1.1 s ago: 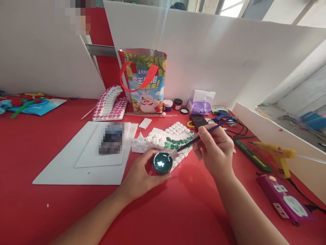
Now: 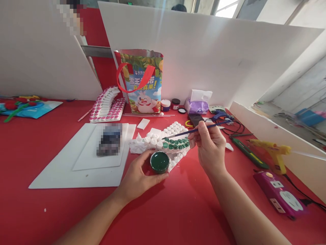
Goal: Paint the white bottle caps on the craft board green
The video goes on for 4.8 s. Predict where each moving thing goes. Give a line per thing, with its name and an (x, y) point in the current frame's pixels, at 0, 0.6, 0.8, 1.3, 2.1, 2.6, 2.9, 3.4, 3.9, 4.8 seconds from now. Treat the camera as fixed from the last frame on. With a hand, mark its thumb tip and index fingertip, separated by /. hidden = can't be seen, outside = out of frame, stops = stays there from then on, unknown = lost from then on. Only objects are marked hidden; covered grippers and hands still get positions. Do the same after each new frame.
blue paintbrush: (193, 131) (195, 136) (195, 139) (202, 138) (194, 137) (199, 135) (199, 137) (198, 138) (201, 136) (201, 138)
right hand: (201, 122)/(200, 129) (202, 127)/(202, 132) (196, 132)/(195, 139) (204, 129)/(203, 136) (192, 127)/(195, 137) (198, 127)/(199, 135) (199, 128)/(199, 136) (197, 130)/(197, 136) (203, 128)/(203, 134) (199, 131)/(198, 140)

